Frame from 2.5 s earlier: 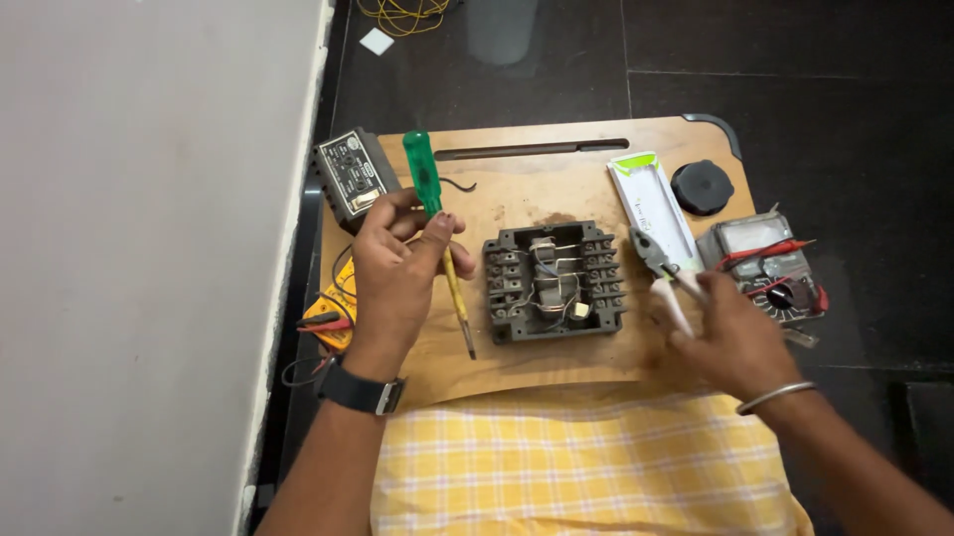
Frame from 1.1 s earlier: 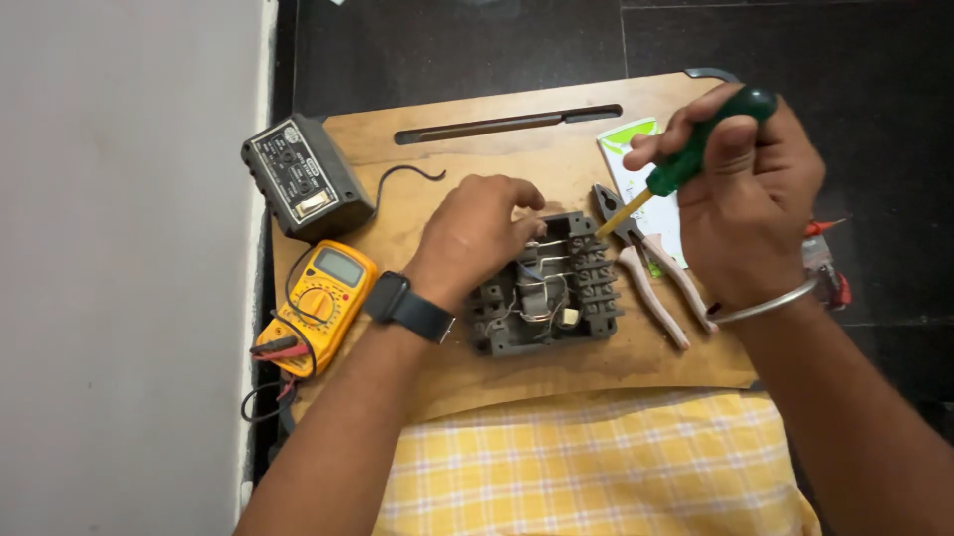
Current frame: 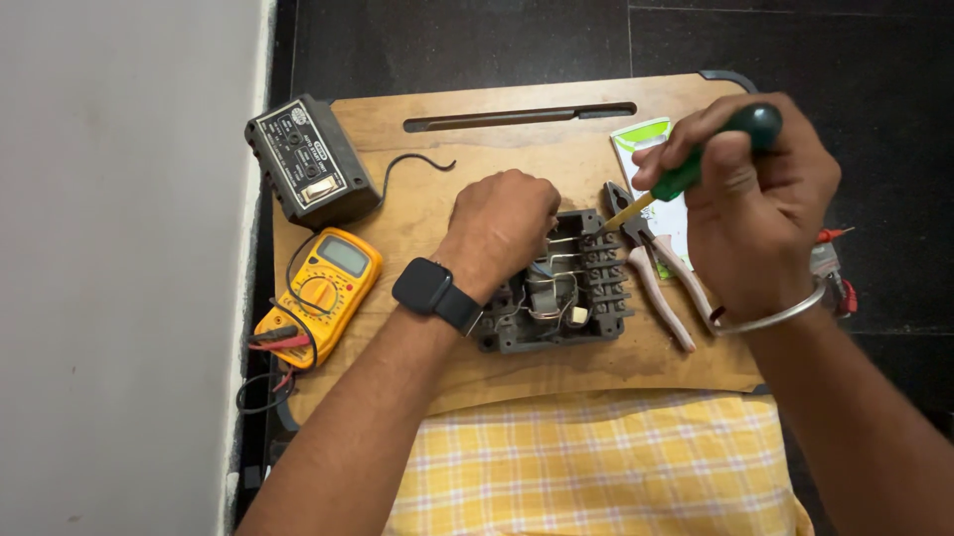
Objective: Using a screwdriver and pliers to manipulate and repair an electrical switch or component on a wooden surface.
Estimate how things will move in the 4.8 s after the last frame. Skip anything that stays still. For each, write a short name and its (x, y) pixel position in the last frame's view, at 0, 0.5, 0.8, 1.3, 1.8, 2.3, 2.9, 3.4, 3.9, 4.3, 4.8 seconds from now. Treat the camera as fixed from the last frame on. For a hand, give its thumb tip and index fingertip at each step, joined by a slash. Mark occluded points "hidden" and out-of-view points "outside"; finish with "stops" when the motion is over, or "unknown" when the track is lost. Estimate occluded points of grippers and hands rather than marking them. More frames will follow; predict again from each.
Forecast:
green-handled screwdriver: (683, 174) (680, 193) (690, 190) (675, 190) (674, 199) (649, 191) (649, 190) (656, 164) (659, 163) (664, 177) (645, 164)
pliers with pale pink handles: (645, 253) (645, 253) (645, 253) (645, 253) (645, 253) (645, 253) (645, 253) (653, 265) (772, 267) outside (893, 130)
left hand: (542, 223)/(543, 221) (531, 234)/(552, 215) (534, 230)/(558, 219) (528, 236)/(558, 222) (526, 244)/(554, 227) (527, 240)/(551, 228) (594, 218)/(627, 175) (656, 193)/(667, 143) (656, 195)/(669, 145) (662, 202)/(675, 162) (652, 190)/(663, 141)
right hand: (730, 144)/(697, 158) (799, 101)/(724, 179) (819, 88)/(770, 173) (770, 85)/(762, 184) (753, 110)/(765, 188) (710, 93)/(702, 187) (712, 114)/(653, 178) (653, 320)/(681, 269) (772, 327)/(758, 274) (892, 233)/(906, 165) (873, 262)/(877, 191)

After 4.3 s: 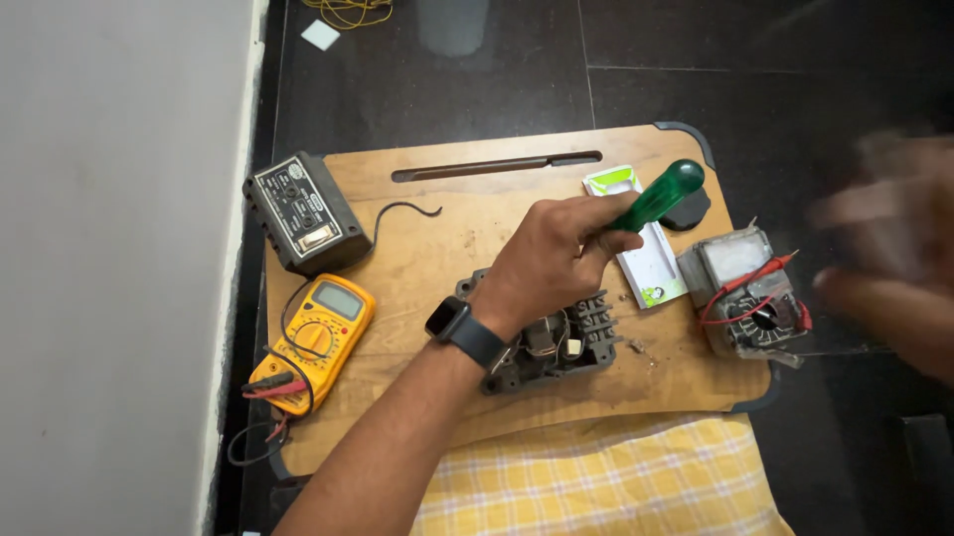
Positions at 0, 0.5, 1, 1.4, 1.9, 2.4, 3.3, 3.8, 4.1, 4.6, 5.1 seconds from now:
green-handled screwdriver: (637, 217) (620, 207) (617, 206) (631, 215) (631, 227) (621, 234) (746, 219) (745, 266) (719, 265) (691, 232) (690, 237)
pliers with pale pink handles: (879, 186) (820, 177) (628, 261) (614, 202) stops
open grey electrical switch box: (546, 329) (546, 329) (546, 329) (546, 329) (554, 308) (546, 313) stops
left hand: (636, 239)/(645, 205) (627, 229)/(634, 188) (626, 236)/(627, 201) (634, 249)/(639, 211) (582, 386)/(541, 239) (576, 391)/(542, 241) stops
right hand: (830, 261)/(834, 204) (817, 286)/(814, 226) (609, 281)/(644, 253) (688, 159)/(643, 153) (678, 152)/(640, 217) (665, 172)/(659, 237) (897, 177)/(857, 226) (872, 204)/(814, 262) (857, 198)/(794, 267) (820, 165)/(778, 223) (802, 194)/(772, 248)

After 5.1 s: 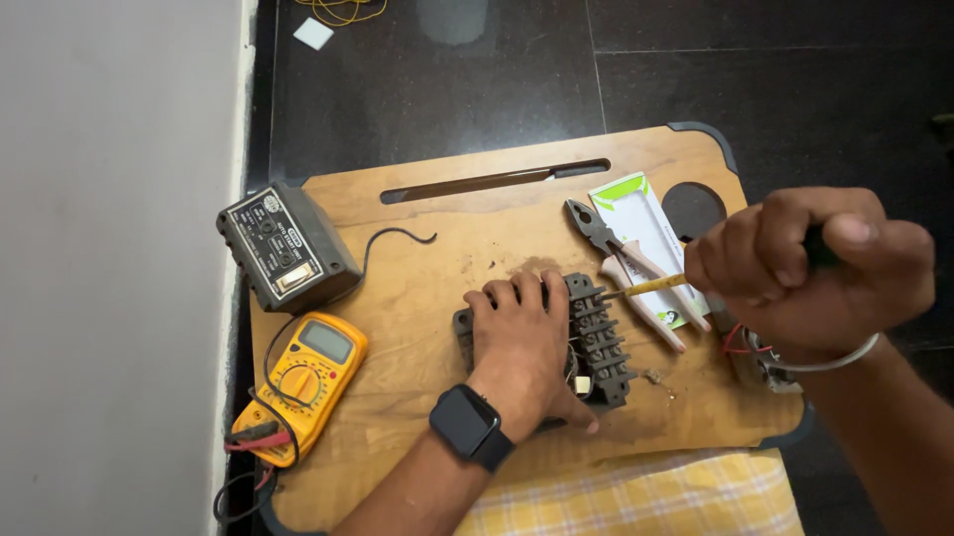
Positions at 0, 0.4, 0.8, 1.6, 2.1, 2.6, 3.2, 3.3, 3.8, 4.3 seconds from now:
green-handled screwdriver: (708, 272) (706, 275) (670, 264) (672, 260) (651, 259) (647, 258) (611, 259) (603, 262) (543, 237) (541, 232)
open grey electrical switch box: (549, 348) (551, 349) (544, 361) (556, 372) stops
left hand: (583, 436)/(544, 269) (585, 438)/(546, 269) (622, 362)/(600, 262) (640, 288)/(637, 271) (648, 296)/(636, 261) (656, 297)/(634, 266) (638, 276)/(621, 252) (630, 271)/(625, 243) (597, 219)/(561, 275) (587, 208)/(548, 263)
right hand: (846, 229)/(807, 287) (800, 235)/(793, 244) (800, 209)/(700, 218) (784, 189)/(681, 245) (737, 231)/(674, 185) (681, 251)/(658, 189) (663, 248)/(646, 216) (650, 234)/(633, 212) (581, 306)/(609, 300) (588, 297)/(612, 306)

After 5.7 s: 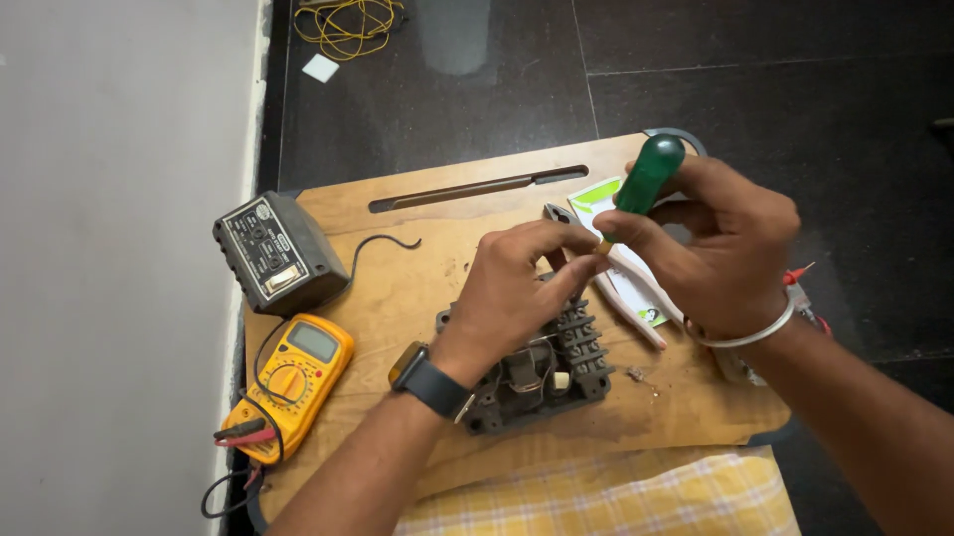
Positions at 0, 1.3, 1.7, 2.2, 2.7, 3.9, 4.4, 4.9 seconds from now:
green-handled screwdriver: (623, 216) (649, 272) (645, 253) (620, 242) (622, 243) (611, 236) (614, 236) (556, 171)
left hand: (606, 266)/(599, 241) (606, 287)/(611, 272) (614, 285)/(613, 271) (612, 276)/(607, 255) (623, 283)/(616, 248) (617, 274)/(617, 232) (622, 280)/(606, 252) (582, 228)/(575, 204)
right hand: (605, 215)/(630, 178) (613, 259)/(635, 254) (623, 265)/(632, 247) (634, 220)/(641, 119) (630, 210)/(634, 141) (643, 206)/(638, 141) (630, 222)/(625, 136) (590, 274)/(596, 264)

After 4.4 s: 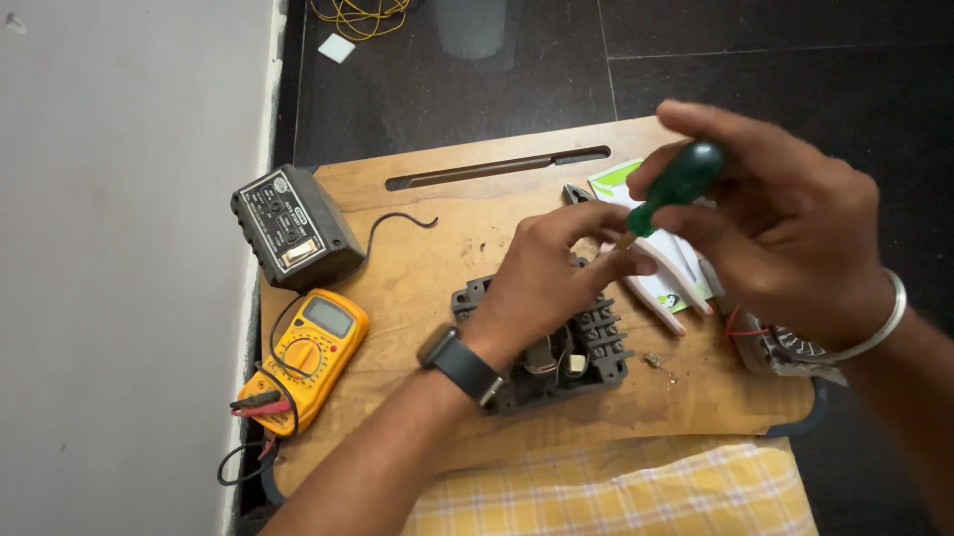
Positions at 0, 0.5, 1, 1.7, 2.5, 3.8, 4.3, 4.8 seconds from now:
green-handled screwdriver: (642, 220) (584, 152) (591, 152) (575, 146) (582, 149) (574, 143) (532, 123) (594, 156)
small metal screw: hidden hidden hidden (604, 266) (609, 279) hidden hidden (693, 358)
left hand: (648, 267)/(631, 238) (609, 211)/(601, 187) (607, 204)/(592, 180) (602, 198)/(583, 184) (603, 201)/(587, 189) (596, 188)/(581, 178) (564, 161)/(549, 156) (610, 200)/(599, 187)
right hand: (662, 204)/(662, 113) (612, 262)/(617, 252) (589, 282)/(610, 284) (620, 257)/(620, 255) (613, 275)/(620, 287) (668, 381)/(677, 374) (697, 385)/(705, 381) (817, 205)/(803, 205)

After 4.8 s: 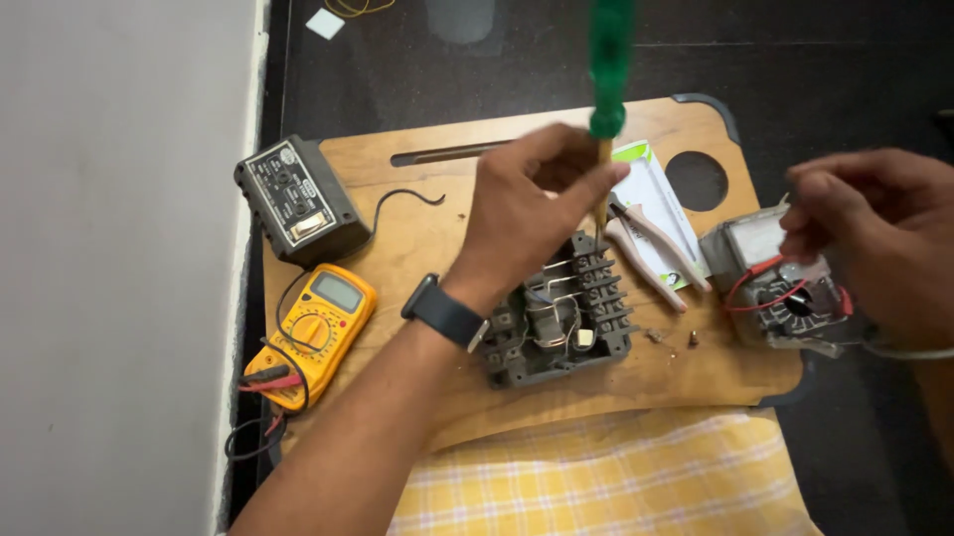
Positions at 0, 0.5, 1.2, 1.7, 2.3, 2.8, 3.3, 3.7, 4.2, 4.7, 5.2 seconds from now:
green-handled screwdriver: (605, 125) (715, 144) (727, 155) (695, 192) (669, 191) (661, 198) (635, 202) (644, 195) (651, 194) (638, 192) (592, 259)
open grey electrical switch box: (550, 311) (550, 311) (548, 307) (541, 311) (533, 314) (518, 315) (518, 319) stops
left hand: (621, 169)/(608, 158) (644, 206)/(647, 185) (557, 251)/(598, 232) (550, 250)/(567, 239) (545, 255)/(562, 241) (517, 257)/(535, 249) (522, 260)/(537, 245) (520, 260)/(529, 253) (514, 264)/(525, 255) (520, 263)/(528, 251) (534, 269)/(522, 256)
right hand: (817, 177)/(802, 179) (685, 150)/(689, 138) (710, 148)/(707, 144) (724, 164)/(732, 148) (687, 172)/(737, 122) (675, 179)/(734, 139) (652, 185)/(687, 151) (657, 176)/(700, 142) (670, 173)/(725, 125) (653, 167)/(698, 123) (554, 265)/(600, 229)

